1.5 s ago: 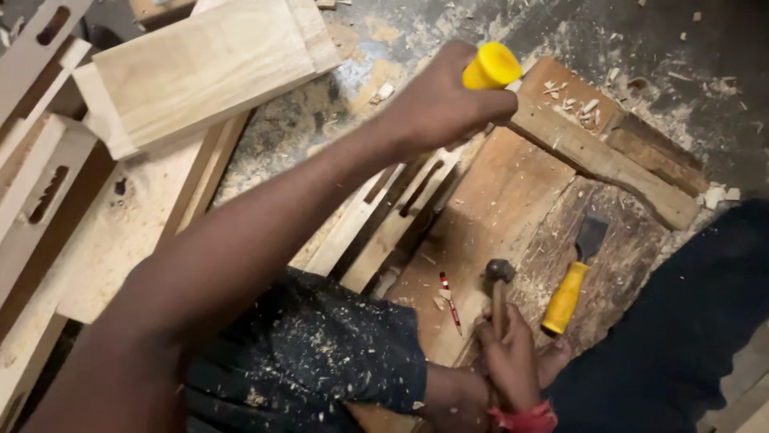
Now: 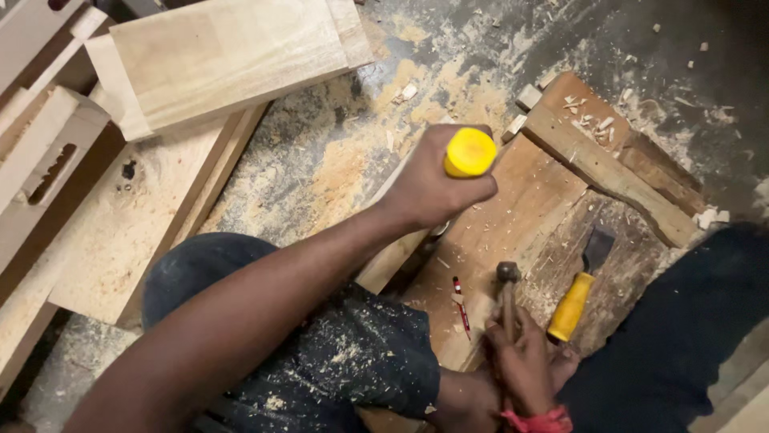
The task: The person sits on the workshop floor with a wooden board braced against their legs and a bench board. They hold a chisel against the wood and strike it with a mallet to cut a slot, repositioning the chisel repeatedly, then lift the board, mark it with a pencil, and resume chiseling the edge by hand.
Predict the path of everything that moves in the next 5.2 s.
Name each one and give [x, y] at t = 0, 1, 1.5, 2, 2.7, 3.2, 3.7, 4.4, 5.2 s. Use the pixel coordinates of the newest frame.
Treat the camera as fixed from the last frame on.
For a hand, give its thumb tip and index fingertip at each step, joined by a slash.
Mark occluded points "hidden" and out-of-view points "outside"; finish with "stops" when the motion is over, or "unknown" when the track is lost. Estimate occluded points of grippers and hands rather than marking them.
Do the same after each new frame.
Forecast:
narrow chisel with yellow handle: [467, 155] [525, 167] [447, 121] [386, 130] [541, 124] [520, 133] [550, 96] [486, 172] [488, 107]
wide chisel with yellow handle: [580, 286] [580, 286] [584, 282] [669, 195] [591, 255] stops
hammer with wooden handle: [508, 308] [545, 301] [518, 340] stops
left hand: [491, 184]/[477, 178] [526, 196]/[522, 178] [463, 122]/[451, 113] [390, 153]/[375, 130] [567, 142]/[553, 129] [546, 146]/[519, 140] [571, 121]/[554, 121] [565, 137]/[537, 134] [504, 133]/[485, 130]
right hand: [492, 324]/[496, 314] [527, 292]/[543, 274] [566, 300]/[586, 295] [739, 233]/[746, 232] [611, 306]/[623, 297] [566, 313]/[572, 303] [550, 308]/[562, 298] stops

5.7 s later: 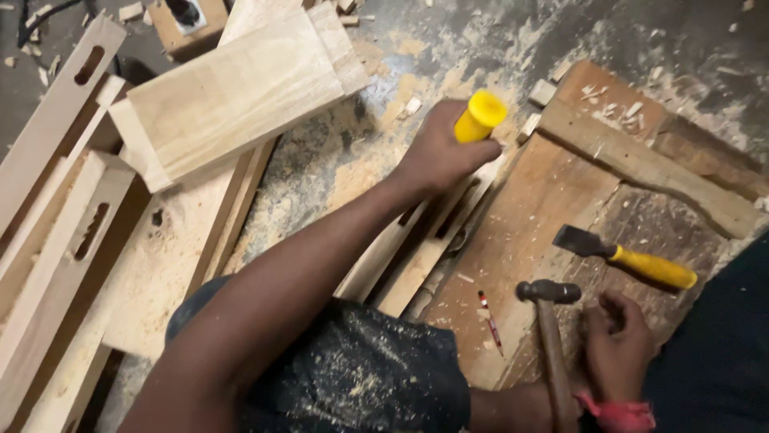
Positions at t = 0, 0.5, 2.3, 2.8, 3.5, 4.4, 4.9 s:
narrow chisel with yellow handle: [476, 121] [496, 126] [480, 143] [401, 88] [369, 64] [340, 134] [324, 170]
hammer with wooden handle: [553, 349] [553, 349] [553, 349] [553, 349] [553, 349] [553, 349] [575, 381]
left hand: [496, 138]/[482, 137] [517, 154]/[494, 154] [496, 164]/[473, 148] [430, 113]/[403, 76] [384, 104]/[366, 70] [371, 173]/[357, 117] [274, 364]/[286, 367]
right hand: [593, 306]/[606, 294] [588, 308]/[604, 296] [455, 40]/[430, 36] [521, 142]/[524, 114] [386, 314]/[376, 274] [520, 302]/[530, 283] [535, 324]/[545, 287]

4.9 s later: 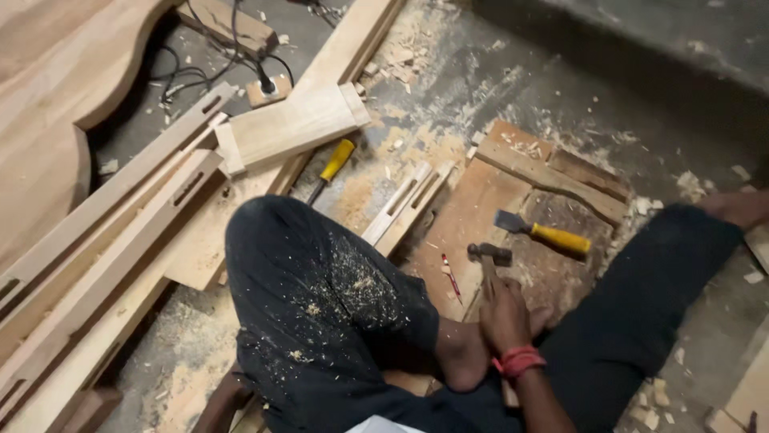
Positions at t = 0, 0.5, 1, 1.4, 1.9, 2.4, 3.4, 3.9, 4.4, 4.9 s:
hammer with wooden handle: [490, 278] [520, 228] stops
red pencil: [451, 277] [451, 277] [457, 270] [457, 269] [482, 236] [500, 253] [544, 294] [507, 277] [480, 233] [446, 204]
wide wooden board with tenon ends: [292, 127] [292, 127] [297, 120] [301, 115] [360, 114] [482, 258] [361, 116] [420, 101] [419, 99] [425, 97]
left hand: [271, 356]/[279, 367] [263, 281]/[265, 285] [263, 134]/[270, 157] [319, 123]/[314, 139] [357, 148]/[353, 148] [486, 309]/[467, 282] [361, 172]/[346, 151] [408, 164]/[402, 151] [407, 160]/[399, 147] [409, 160]/[399, 145]
right hand: [486, 300]/[489, 269] [454, 279]/[458, 272] [460, 286]/[466, 287] [457, 287]/[461, 287] [479, 253]/[473, 254] [470, 277]/[482, 240] [508, 298]/[503, 285] [476, 292]/[472, 281] [450, 253]/[452, 250] [414, 226]/[427, 205]

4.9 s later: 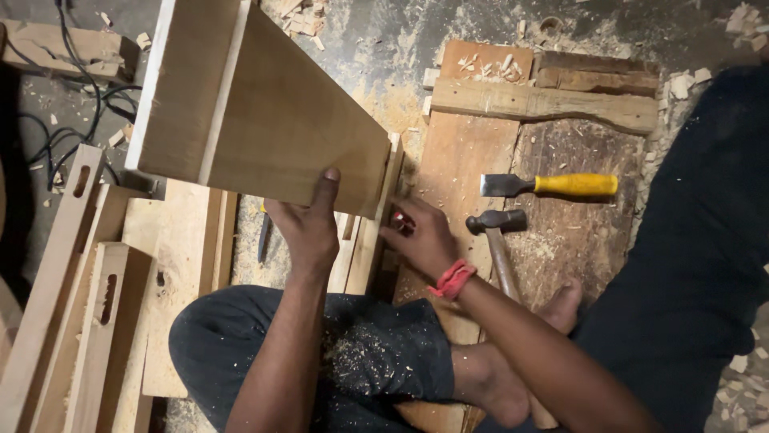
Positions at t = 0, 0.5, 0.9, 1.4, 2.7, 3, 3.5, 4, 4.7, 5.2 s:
red pencil: [400, 220] [393, 223] [392, 227] [386, 227] [427, 211] [426, 210] [419, 205] [410, 204] stops
wide wooden board with tenon ends: [276, 114] [281, 123] [274, 120] [276, 121] [236, 171] [240, 184] [252, 144] [253, 146] [248, 150] [248, 151]
left hand: [331, 172]/[310, 155] [335, 177]/[314, 163] [332, 179]/[300, 161] [336, 180]/[312, 166] [315, 204]/[292, 187] [319, 208]/[298, 194] [332, 192]/[307, 179] [334, 192]/[305, 176] stops
right hand: [382, 232]/[390, 198] [377, 232]/[381, 193] [380, 231]/[384, 196] [376, 232]/[381, 190] [422, 197]/[411, 194] [421, 197]/[410, 196] [400, 181]/[400, 179] [393, 180]/[391, 179] stops

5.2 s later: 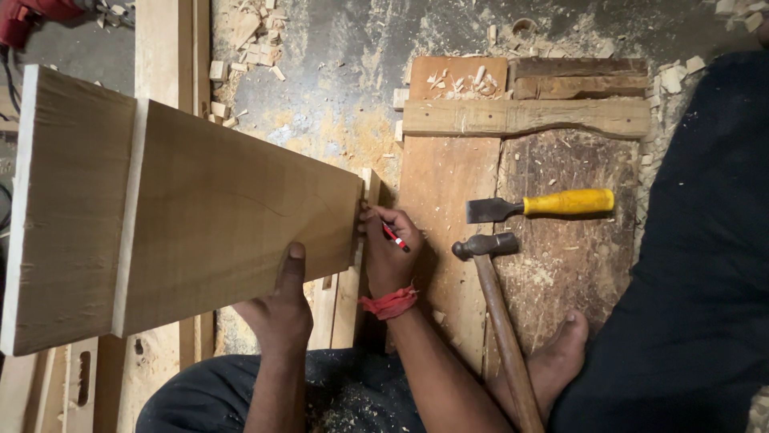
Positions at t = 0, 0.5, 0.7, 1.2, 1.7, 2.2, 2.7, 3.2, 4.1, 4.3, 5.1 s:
red pencil: [393, 235] [393, 236] [393, 235] [393, 236] [413, 234] [484, 238] [374, 213] [362, 212] [383, 249] [383, 253] [372, 257]
wide wooden board with tenon ends: [198, 214] [200, 212] [200, 212] [200, 212] [198, 204] [335, 218] [205, 202] [216, 202] [208, 236] [204, 256] [182, 271]
left hand: [298, 248]/[264, 232] [299, 246]/[265, 232] [299, 246]/[265, 232] [298, 247]/[263, 232] [290, 245]/[261, 229] [262, 268]/[170, 228] [265, 258]/[216, 226] [271, 262]/[240, 235] [267, 286]/[243, 270] [265, 296]/[240, 278] [258, 297]/[226, 279]
right hand: [372, 213]/[367, 211] [372, 212]/[368, 210] [372, 212]/[368, 209] [370, 213]/[367, 209] [397, 207]/[385, 202] [416, 221]/[415, 202] [322, 226]/[325, 170] [330, 241]/[327, 179] [373, 237]/[368, 229] [371, 240]/[367, 232] [354, 243]/[350, 239]

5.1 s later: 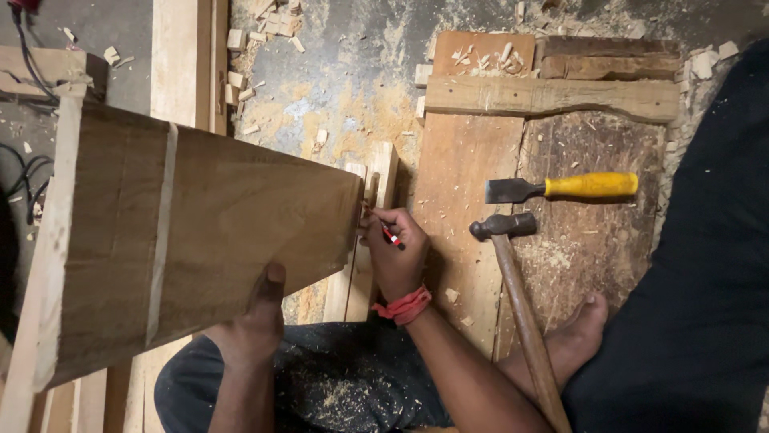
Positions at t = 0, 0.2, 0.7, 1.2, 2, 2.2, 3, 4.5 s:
wide chisel with yellow handle: [560, 188] [560, 188] [560, 188] [560, 188] [560, 188] [560, 188] [560, 188] [545, 204]
wide wooden board with tenon ends: [204, 235] [203, 234] [201, 230] [202, 228] [203, 227] [203, 226] [347, 181] [338, 163]
left hand: [278, 265]/[247, 245] [276, 268]/[236, 245] [274, 267]/[244, 246] [274, 265]/[247, 247] [273, 264]/[254, 248] [271, 262]/[253, 247] [284, 136]/[283, 161] [338, 161]/[268, 155]
right hand: [372, 218]/[368, 214] [369, 217]/[366, 212] [368, 217]/[365, 213] [370, 218]/[366, 213] [374, 216]/[369, 213] [373, 214]/[368, 210] [497, 223]/[480, 221] [542, 212]/[545, 198]

